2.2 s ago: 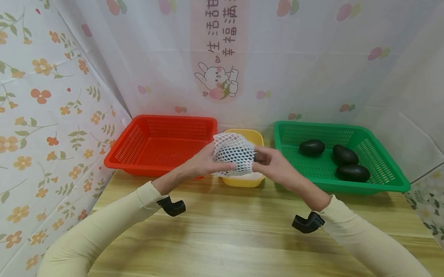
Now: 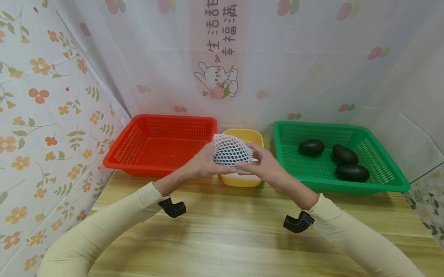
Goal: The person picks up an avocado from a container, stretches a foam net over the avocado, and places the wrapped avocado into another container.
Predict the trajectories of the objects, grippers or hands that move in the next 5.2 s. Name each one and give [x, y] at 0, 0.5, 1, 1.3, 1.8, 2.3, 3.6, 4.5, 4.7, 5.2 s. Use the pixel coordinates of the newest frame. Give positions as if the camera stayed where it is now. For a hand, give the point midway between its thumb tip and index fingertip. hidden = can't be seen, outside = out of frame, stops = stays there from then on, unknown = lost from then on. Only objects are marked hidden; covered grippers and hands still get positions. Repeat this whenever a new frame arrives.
dark avocado: [230, 155] [235, 153] [237, 154] [237, 154] [236, 156] [235, 158] [237, 157] [235, 160] [233, 160] [218, 157]
white foam net: [232, 152] [235, 150] [237, 152] [237, 153] [236, 156] [235, 157] [239, 156] [238, 160] [237, 161] [222, 156]
left hand: [235, 156] [227, 150] [232, 151] [234, 154] [232, 150] [233, 158] [239, 157] [241, 164] [239, 164] [225, 160]
right hand: [240, 154] [245, 154] [246, 154] [247, 154] [245, 156] [244, 158] [242, 158] [238, 161] [239, 162] [253, 164]

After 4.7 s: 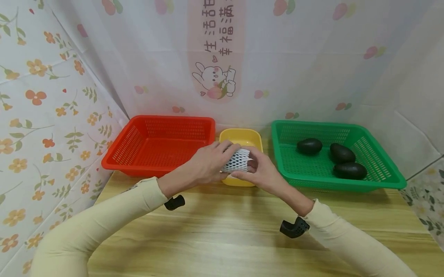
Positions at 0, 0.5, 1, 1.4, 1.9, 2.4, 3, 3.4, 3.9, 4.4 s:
dark avocado: [232, 160] [216, 157] [202, 154] [193, 152] [185, 152] [183, 154] [186, 155] [188, 155] [191, 158] [194, 160]
white foam net: [235, 160] [220, 159] [204, 155] [196, 153] [187, 153] [187, 155] [190, 156] [191, 155] [194, 158] [196, 160]
left hand: [237, 163] [223, 159] [210, 156] [200, 154] [191, 153] [189, 156] [192, 156] [193, 157] [195, 161] [195, 163]
right hand: [237, 162] [251, 163] [264, 161] [275, 158] [284, 156] [302, 153] [317, 154] [324, 154] [328, 153] [333, 152]

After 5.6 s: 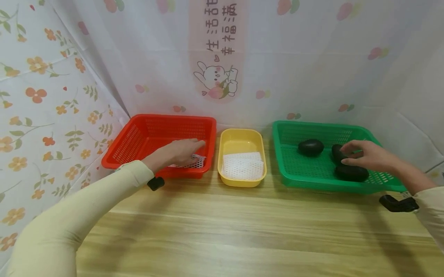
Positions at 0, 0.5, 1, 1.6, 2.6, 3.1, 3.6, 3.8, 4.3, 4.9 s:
dark avocado: [352, 173] [352, 173] [352, 173] [352, 173] [352, 174] [352, 174] [348, 160] [340, 154] [322, 151] [291, 162]
left hand: [204, 157] [225, 162] [235, 175] [233, 181] stops
right hand: [345, 156] [348, 160] [351, 163] [358, 168] [356, 176] [355, 175] [347, 159] [339, 154] [322, 153] [294, 166]

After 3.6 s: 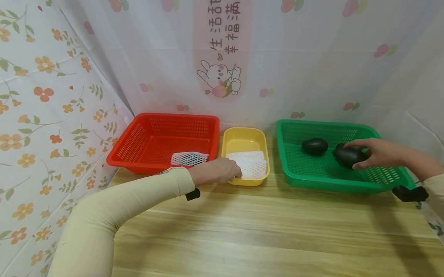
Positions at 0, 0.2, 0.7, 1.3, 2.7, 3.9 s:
dark avocado: [351, 158] [343, 152] [322, 150] [296, 162] [256, 212] [254, 213]
left hand: [238, 180] [239, 180] [239, 181] [238, 181] [239, 181] [248, 174]
right hand: [351, 158] [343, 153] [326, 152] [297, 166] [257, 213] [255, 215]

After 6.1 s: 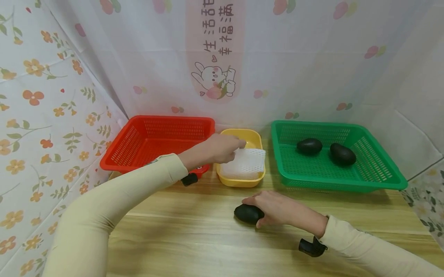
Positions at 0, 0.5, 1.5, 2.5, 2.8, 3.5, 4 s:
white foam net: [244, 161] [239, 158] [228, 175] [225, 177] [224, 177] [231, 169] [235, 168]
left hand: [242, 153] [232, 152] [218, 170] [216, 172] [216, 171] [223, 165] [227, 165]
right hand: [252, 217] [252, 217] [252, 216] [252, 212] [252, 202] [250, 174] [254, 168]

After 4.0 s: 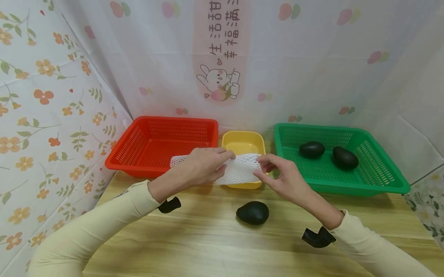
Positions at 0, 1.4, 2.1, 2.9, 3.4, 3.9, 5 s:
white foam net: [239, 168] [254, 157] [250, 163] [249, 158] [244, 161] [242, 156] [233, 149]
left hand: [232, 166] [235, 162] [246, 158] [247, 164] [247, 161] [240, 156] [234, 149]
right hand: [258, 169] [266, 157] [259, 165] [257, 164] [249, 178] [256, 167] [260, 187]

